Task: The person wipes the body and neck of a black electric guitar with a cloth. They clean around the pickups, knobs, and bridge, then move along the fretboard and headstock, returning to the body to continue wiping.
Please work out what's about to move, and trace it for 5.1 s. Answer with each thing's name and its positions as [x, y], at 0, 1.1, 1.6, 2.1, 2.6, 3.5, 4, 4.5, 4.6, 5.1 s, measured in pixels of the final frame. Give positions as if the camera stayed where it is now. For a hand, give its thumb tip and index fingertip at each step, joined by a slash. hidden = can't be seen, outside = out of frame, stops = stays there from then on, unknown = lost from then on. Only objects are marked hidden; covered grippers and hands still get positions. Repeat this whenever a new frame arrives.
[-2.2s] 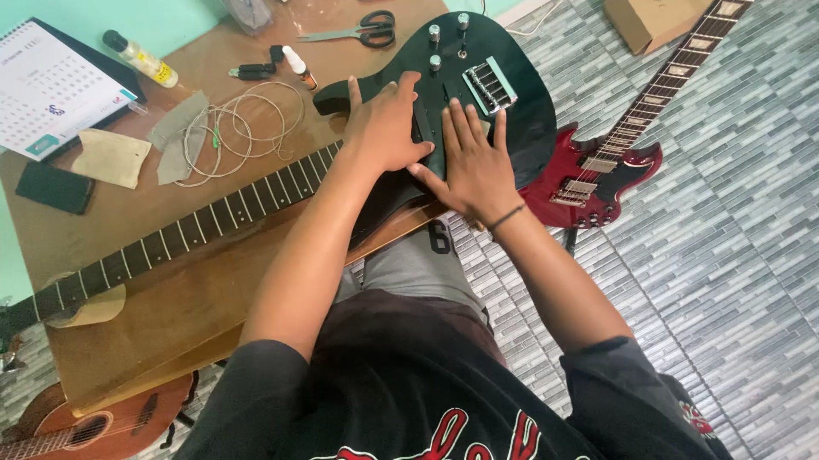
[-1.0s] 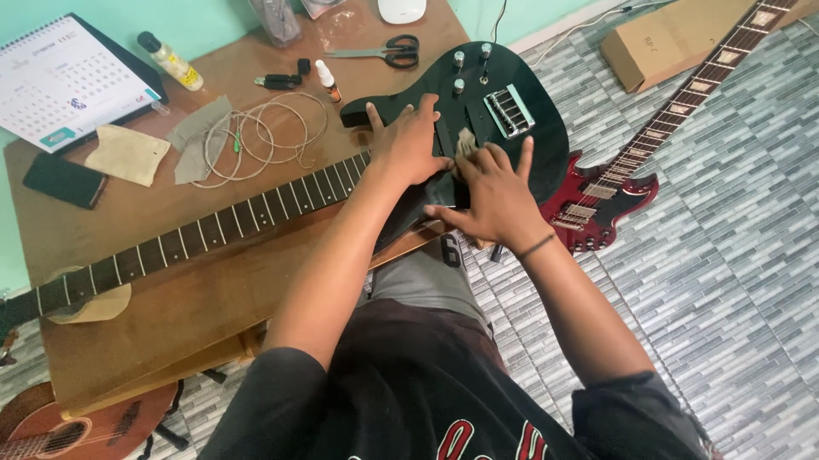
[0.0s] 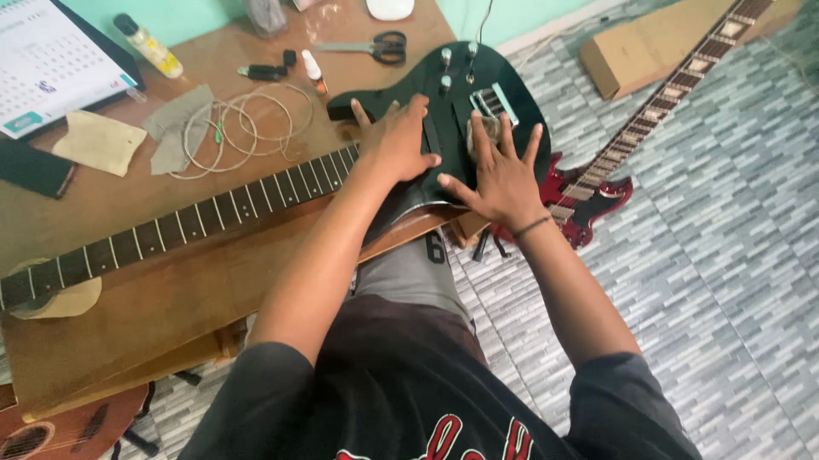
small grey-beige wiping cloth: [484, 133] [463, 111] [458, 168] [450, 130] [454, 128] [516, 145] [480, 196] [536, 100] [527, 79] [498, 55]
left hand: [440, 159]/[425, 106] [433, 145]/[429, 107] [422, 139]/[427, 109] [413, 134]/[423, 102] [427, 147]/[426, 103] [434, 148]/[432, 116] [477, 139]/[469, 115] [473, 139]/[467, 113] [476, 136]/[467, 113] [471, 131]/[464, 109]
right hand: [442, 179]/[475, 116] [446, 130]/[461, 91] [442, 207]/[455, 160] [430, 163]/[441, 131] [432, 171]/[442, 145] [498, 170]/[516, 139] [444, 258]/[469, 196] [501, 135]/[521, 103] [500, 111]/[507, 87] [504, 64]/[492, 67]

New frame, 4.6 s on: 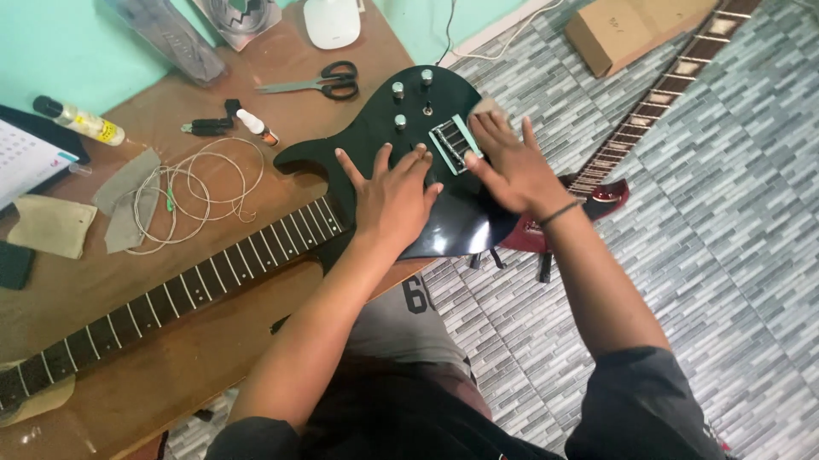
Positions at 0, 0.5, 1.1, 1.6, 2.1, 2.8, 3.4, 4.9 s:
small grey-beige wiping cloth: [488, 114] [451, 91] [439, 88] [433, 107] [418, 119] [417, 117] [374, 129] [354, 145]
left hand: [437, 184]/[426, 158] [431, 180]/[422, 155] [433, 180]/[423, 159] [430, 180]/[423, 158] [428, 182]/[422, 157] [429, 186]/[421, 157] [407, 209]/[393, 193] [422, 226]/[398, 190]
right hand: [460, 156]/[470, 119] [457, 106]/[449, 101] [441, 112]/[437, 109] [432, 109]/[418, 99] [422, 132]/[407, 116] [424, 123]/[411, 108] [388, 135]/[384, 130] [360, 153]/[354, 145]

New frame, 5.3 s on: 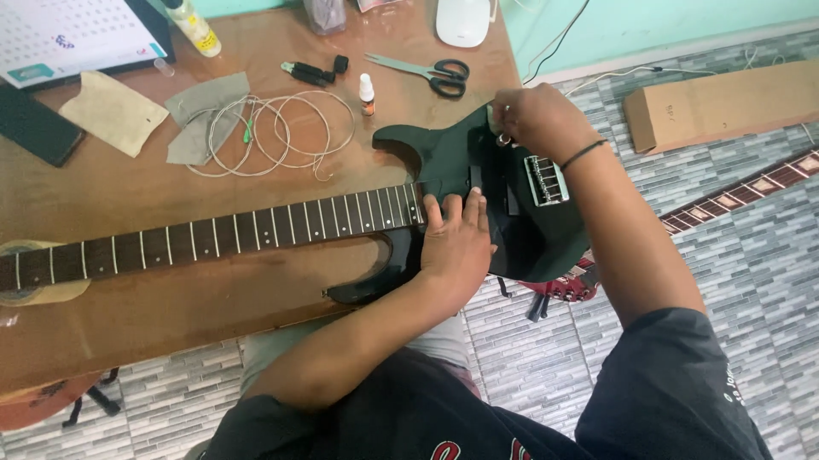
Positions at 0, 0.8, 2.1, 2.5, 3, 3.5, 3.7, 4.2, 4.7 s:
small grey-beige wiping cloth: [495, 120] [488, 91] [500, 115] [483, 101] [510, 97] [540, 98] [542, 126] [511, 122] [530, 122]
right hand: [510, 120]/[502, 123] [494, 123]/[497, 117] [480, 133]/[499, 117] [475, 102]/[487, 100] [527, 84]/[501, 104] [555, 85]/[536, 105] [549, 126]/[534, 119] [519, 123]/[513, 112] [548, 130]/[549, 116]

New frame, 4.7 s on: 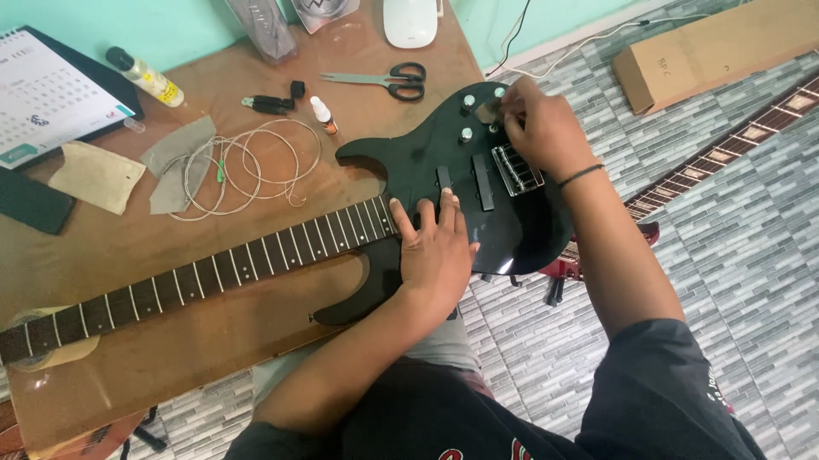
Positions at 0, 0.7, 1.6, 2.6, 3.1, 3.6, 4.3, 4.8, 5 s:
small grey-beige wiping cloth: [491, 112] [503, 114] [498, 126] [472, 140] [433, 127] [461, 203] [389, 178] [455, 237] [428, 243]
left hand: [473, 243]/[452, 198] [474, 242]/[452, 199] [475, 244]/[451, 208] [473, 241]/[453, 197] [472, 239]/[453, 198] [381, 238]/[362, 208] [376, 236]/[357, 208] [371, 230]/[356, 212] [361, 227]/[356, 211]
right hand: [511, 117]/[509, 103] [515, 123]/[505, 117] [506, 141]/[508, 129] [493, 146]/[478, 140] [456, 124]/[447, 119] [470, 217]/[467, 209] [410, 181]/[401, 178] [434, 279]/[437, 250] [415, 284]/[418, 253]

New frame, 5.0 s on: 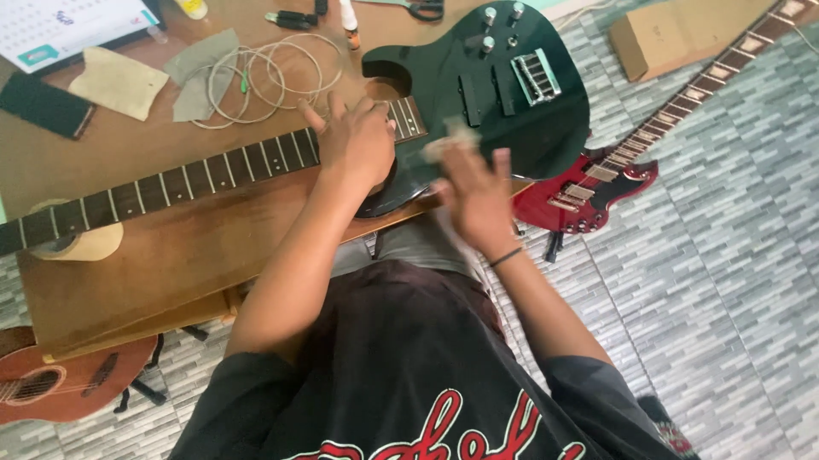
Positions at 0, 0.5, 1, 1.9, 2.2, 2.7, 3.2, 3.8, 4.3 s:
small grey-beige wiping cloth: [452, 142] [440, 155] [412, 142] [523, 134] [499, 136] [485, 67] [553, 128] [527, 49] hidden
left hand: [388, 121]/[381, 113] [364, 132]/[385, 106] [365, 140]/[386, 105] [479, 107]/[470, 88] [474, 102]/[470, 89] [442, 117]/[470, 90] [446, 118]/[468, 92] stops
right hand: [437, 184]/[441, 152] [432, 192]/[428, 163] [395, 186]/[389, 154] [486, 189]/[506, 142] [468, 186]/[486, 144] [474, 93]/[489, 57] [520, 157]/[555, 126] [511, 70]/[525, 44] [511, 63]/[530, 41]

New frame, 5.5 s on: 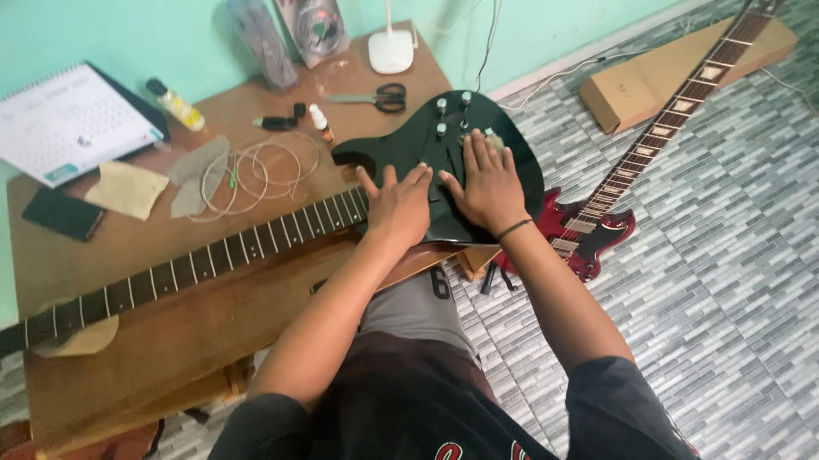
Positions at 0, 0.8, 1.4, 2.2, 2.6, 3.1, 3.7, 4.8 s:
small grey-beige wiping cloth: [491, 141] [485, 144] [494, 117] [499, 116] [486, 95] [516, 140] [393, 234] [361, 202]
left hand: [415, 203]/[424, 171] [413, 204]/[424, 172] [415, 204]/[424, 172] [412, 203]/[427, 165] [413, 205]/[426, 165] [420, 185]/[424, 163] [400, 223]/[402, 202] [340, 195]/[344, 187]
right hand: [439, 175]/[465, 140] [453, 170]/[490, 140] [491, 112]/[497, 110] [505, 113]/[493, 119] [480, 86]/[486, 116] [518, 162]/[511, 152] [414, 234]/[431, 208] [384, 195]/[375, 177]

